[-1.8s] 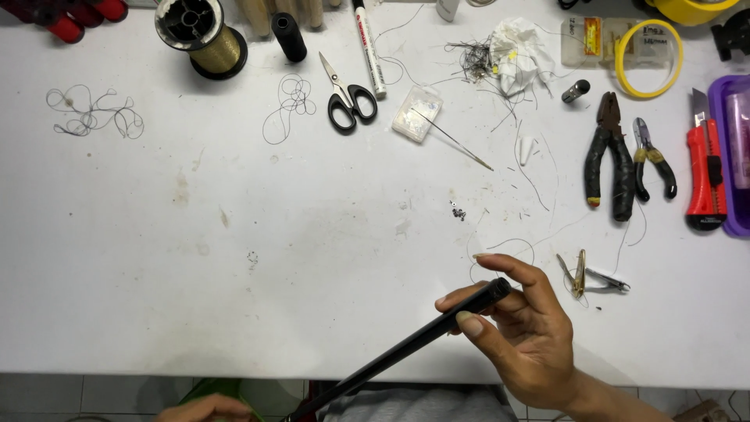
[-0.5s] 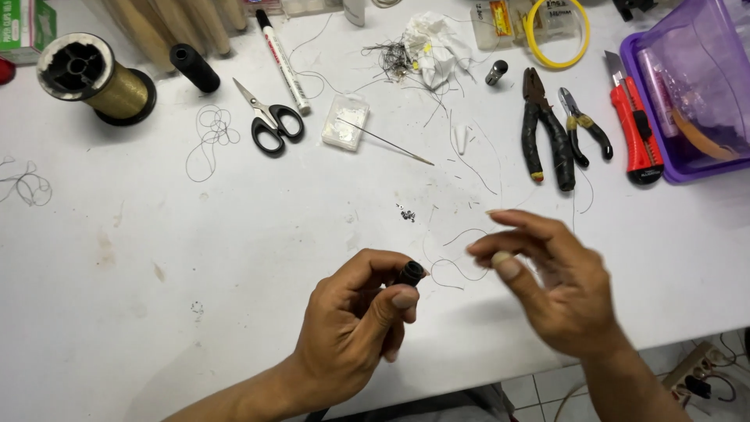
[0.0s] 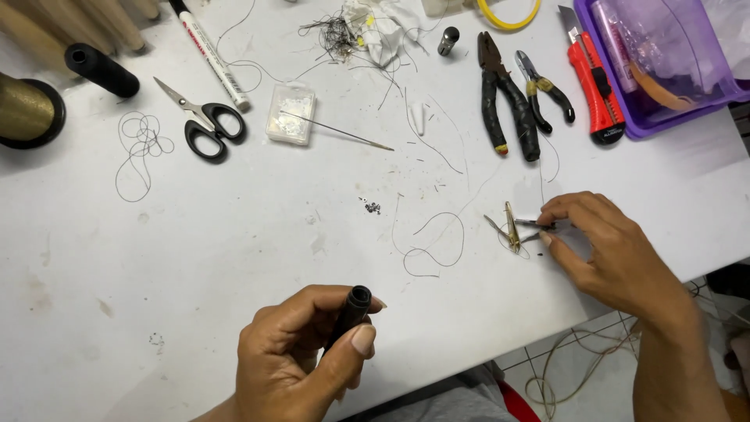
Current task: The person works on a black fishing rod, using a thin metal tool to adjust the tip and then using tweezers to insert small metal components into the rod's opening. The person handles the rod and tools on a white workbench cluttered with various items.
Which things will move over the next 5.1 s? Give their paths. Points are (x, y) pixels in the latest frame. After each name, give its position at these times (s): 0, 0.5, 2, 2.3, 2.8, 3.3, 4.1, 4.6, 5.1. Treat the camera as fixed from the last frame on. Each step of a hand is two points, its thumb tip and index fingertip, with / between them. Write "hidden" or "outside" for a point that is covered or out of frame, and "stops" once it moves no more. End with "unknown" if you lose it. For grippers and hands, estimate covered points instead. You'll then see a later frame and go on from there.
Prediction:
black fishing rod: (347, 322) (330, 315) (310, 327) stops
silver nail clipper: (536, 227) (567, 249) (365, 184) (364, 177) stops
left hand: (367, 332)/(376, 311) (352, 322)/(365, 302) (339, 327)/(347, 298) (338, 324)/(348, 299) stops
right hand: (547, 241)/(540, 223) (583, 274)/(587, 242) (379, 209)/(381, 182) (378, 203)/(381, 174) (375, 203)/(380, 174) stops

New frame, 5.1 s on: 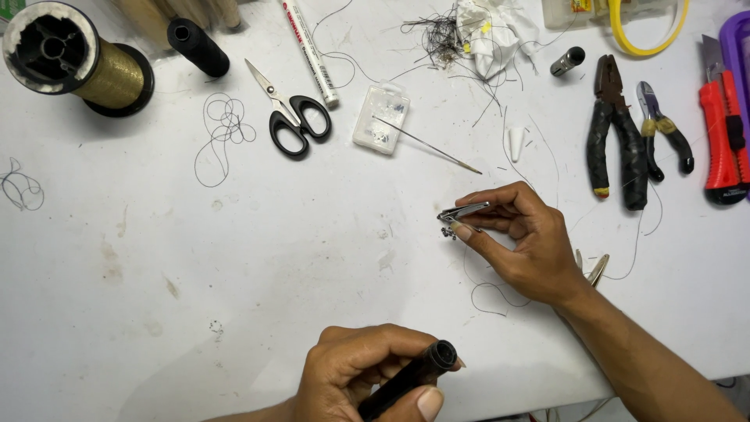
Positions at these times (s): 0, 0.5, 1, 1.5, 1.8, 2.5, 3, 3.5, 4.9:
black fishing rod: (407, 380) (406, 379) (406, 378) (408, 375) (423, 384) (443, 367) (441, 353) (442, 349) (446, 381)
silver nail clipper: (464, 212) (466, 217) (467, 217) (493, 218) (550, 269) (572, 356) (560, 367) (567, 358) (490, 133)
tiny metal component: hidden hidden hidden (458, 222) (493, 268) (508, 334) (494, 343) (495, 340) (442, 136)
left hand: (442, 389)/(454, 359) (441, 389)/(452, 361) (441, 388)/(453, 360) (452, 382)/(456, 360) (472, 390)/(479, 367) (494, 367)/(503, 352) (486, 351)/(478, 376) (483, 344)/(442, 392) (473, 390)/(479, 371)
right hand: (459, 234)/(470, 203) (463, 237)/(470, 209) (464, 239)/(471, 211) (495, 236)/(508, 212) (555, 292)/(586, 264) (567, 388)/(626, 366) (554, 399)/(609, 375) (562, 396)/(615, 360) (484, 154)/(515, 128)

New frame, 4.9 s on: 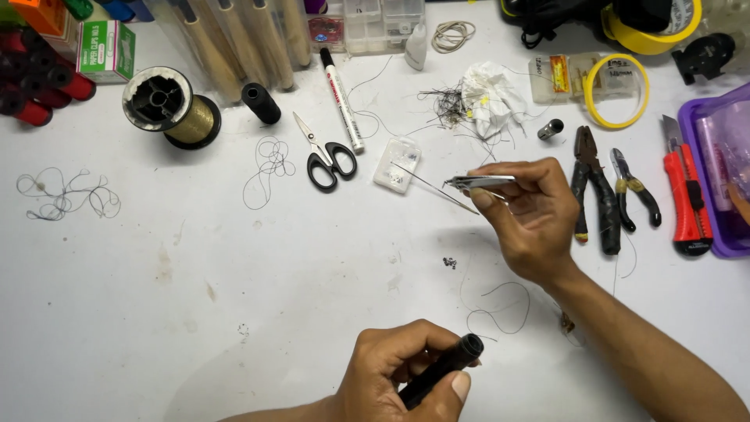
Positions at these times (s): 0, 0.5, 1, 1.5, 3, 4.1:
black fishing rod: (441, 370) (436, 366) (436, 365) (436, 365) (439, 382) (466, 398)
silver nail clipper: (483, 183) (418, 166) (418, 165) (419, 164) (599, 360) (578, 408)
tiny metal component: (446, 183) (395, 172) (395, 172) (395, 172) (529, 336) (515, 376)
left hand: (461, 376)/(467, 364) (462, 372)/(463, 357) (463, 370)/(464, 355) (462, 370)/(466, 356) (478, 384)/(492, 369) (501, 407)/(508, 391)
right hand: (478, 199)/(502, 180) (417, 175)/(428, 164) (413, 175)/(425, 163) (413, 174)/(425, 164) (611, 397)/(655, 366) outside

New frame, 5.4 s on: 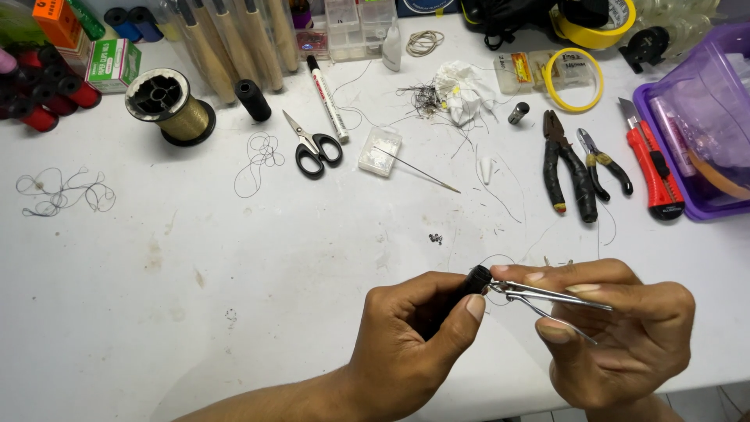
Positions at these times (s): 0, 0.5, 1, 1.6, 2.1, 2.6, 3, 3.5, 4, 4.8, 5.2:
silver nail clipper: (551, 297) (548, 289) (547, 286) (549, 282) (552, 281) (556, 280) stops

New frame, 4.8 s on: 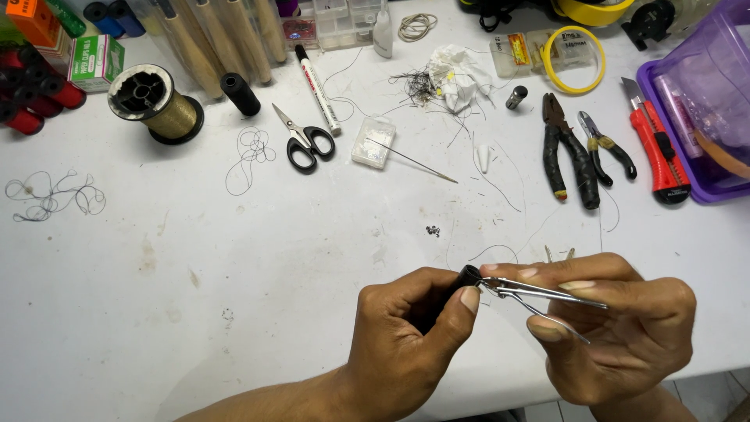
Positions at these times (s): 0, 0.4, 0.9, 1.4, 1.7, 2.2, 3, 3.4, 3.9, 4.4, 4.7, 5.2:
black fishing rod: (444, 301) (444, 301) (450, 307) (453, 312) (453, 314) (453, 314) (438, 319) (408, 334) (374, 362) (358, 378) (360, 377) (356, 366)
silver nail clipper: (546, 293) (548, 293) (578, 283) (594, 274) (597, 273) (598, 273) (706, 265) (630, 254) (634, 279) stops
left hand: (473, 294)/(481, 301) (472, 293)/(480, 300) (472, 295)/(485, 306) (475, 309)/(497, 305) (470, 309)/(502, 303) (470, 309)/(503, 304) (460, 316)/(483, 310) (436, 325)/(452, 310) (414, 326)/(432, 305) (403, 349)/(417, 337) (404, 353)/(417, 338) (393, 333)/(415, 296)
right hand: (539, 320)/(591, 289) (537, 320)/(594, 290) (570, 318)/(632, 284) (585, 313)/(644, 275) (584, 311)/(642, 274) (581, 310)/(644, 272) (735, 292)/(732, 249) (622, 241)/(635, 255) (626, 236)/(645, 242) (500, 251)/(506, 232) (478, 225)/(478, 223) (509, 200)/(508, 198)

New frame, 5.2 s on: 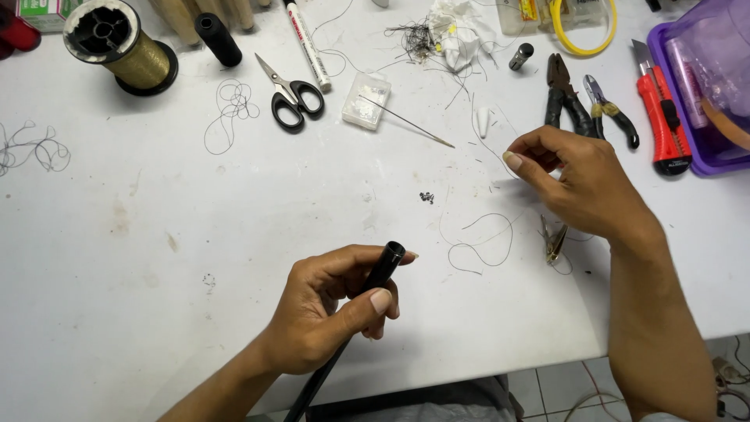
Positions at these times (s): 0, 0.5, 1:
black fishing rod: (347, 328) (364, 342) (376, 367)
left hand: (386, 295)/(410, 258) (408, 304)/(415, 239) (370, 384)/(360, 314)
right hand: (512, 162)/(510, 160) (489, 204)/(481, 189) (428, 314)/(418, 295)

